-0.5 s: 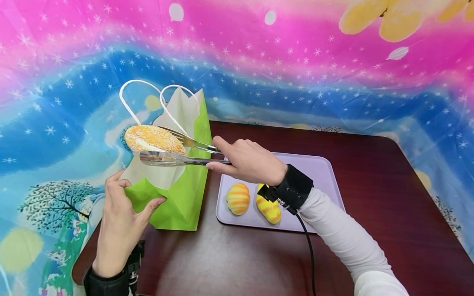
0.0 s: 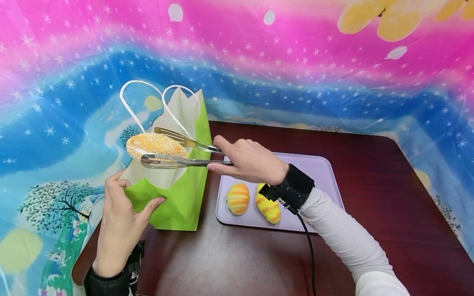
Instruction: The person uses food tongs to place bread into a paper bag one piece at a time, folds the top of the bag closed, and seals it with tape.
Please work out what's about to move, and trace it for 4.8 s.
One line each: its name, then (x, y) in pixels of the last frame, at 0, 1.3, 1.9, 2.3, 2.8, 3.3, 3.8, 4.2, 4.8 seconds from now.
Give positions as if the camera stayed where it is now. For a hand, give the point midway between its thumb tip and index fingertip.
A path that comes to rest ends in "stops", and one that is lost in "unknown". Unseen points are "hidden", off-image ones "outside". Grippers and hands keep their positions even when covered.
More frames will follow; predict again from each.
metal food tongs: (190, 154) (197, 154) (198, 152) (198, 152) (203, 149) (218, 143) (233, 141) (244, 142) (256, 148)
sesame-topped oval bread: (156, 149) (164, 154) (180, 168) stops
right hand: (215, 162) (220, 162) (234, 154) (236, 155) (239, 154) (252, 152) (265, 151) (274, 152) (281, 160)

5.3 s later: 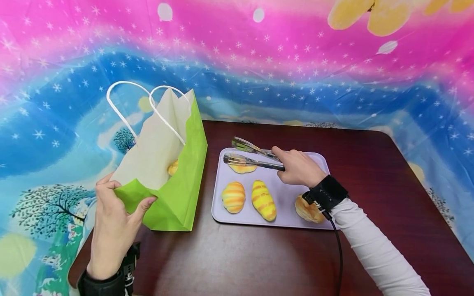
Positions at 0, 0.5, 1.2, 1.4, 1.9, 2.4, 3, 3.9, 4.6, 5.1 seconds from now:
right hand: (277, 165) (277, 167) (277, 169) (278, 168) (279, 168) (278, 168) (277, 168) (267, 169) (269, 170) (272, 172)

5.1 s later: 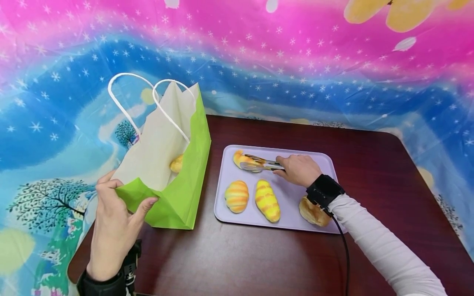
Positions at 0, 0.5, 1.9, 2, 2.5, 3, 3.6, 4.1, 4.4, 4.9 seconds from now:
metal food tongs: (264, 164) (265, 162) (273, 154) (273, 153) (276, 140) (276, 133) (276, 124) (269, 121) (263, 121) (253, 116)
curved golden croissant: (247, 161) (247, 158) (250, 146) (250, 145) (249, 128) (247, 121) (243, 110) (234, 107) (227, 106) (214, 102)
right hand: (278, 171) (279, 170) (289, 164) (290, 163) (294, 152) (295, 145) (294, 137) (288, 134) (284, 133) (278, 133)

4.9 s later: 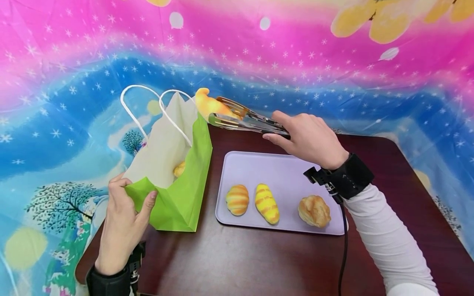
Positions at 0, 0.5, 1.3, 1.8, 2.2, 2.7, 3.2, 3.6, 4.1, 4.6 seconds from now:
metal food tongs: (249, 120) (238, 120) (219, 125) (207, 134) (201, 138) (193, 148) (190, 153) (193, 152) (196, 150) (199, 150)
curved golden croissant: (213, 108) (201, 108) (178, 114) (164, 126) (158, 130) (150, 143) (148, 151) (152, 149) (172, 175) (172, 175)
right hand: (272, 135) (263, 133) (244, 135) (231, 143) (226, 146) (219, 155) (216, 159) (219, 159) (222, 158) (224, 157)

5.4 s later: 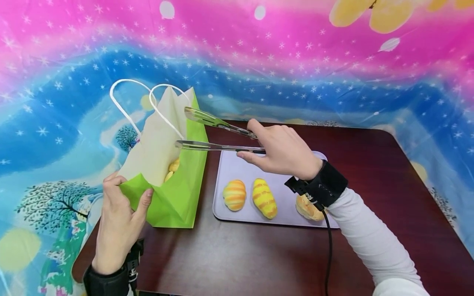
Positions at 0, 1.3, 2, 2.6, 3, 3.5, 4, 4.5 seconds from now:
metal food tongs: (222, 136) (301, 156) (316, 170) (330, 184) (335, 193) (342, 202) (343, 205) (339, 206)
right hand: (247, 147) (315, 171) (330, 186) (342, 198) (347, 208) (354, 217) (355, 219) (351, 219)

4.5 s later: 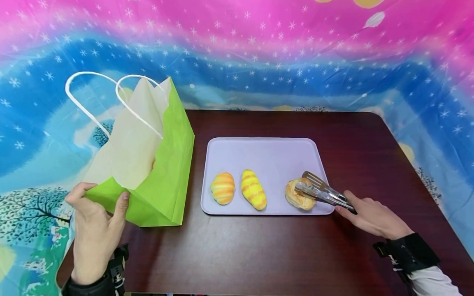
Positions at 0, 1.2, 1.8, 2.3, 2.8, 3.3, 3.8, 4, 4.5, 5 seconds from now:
metal food tongs: (327, 194) (323, 194) (321, 178) (311, 171) (301, 162) (285, 148) (268, 137) (260, 133) (238, 123) (222, 115)
round knotted bun: (301, 194) (298, 194) (294, 178) (284, 171) (274, 162) (257, 149) (237, 138) (228, 136) (204, 128) (189, 121)
right hand: (338, 207) (333, 206) (332, 195) (324, 188) (314, 178) (303, 166) (286, 154) (280, 150) (260, 140) (249, 133)

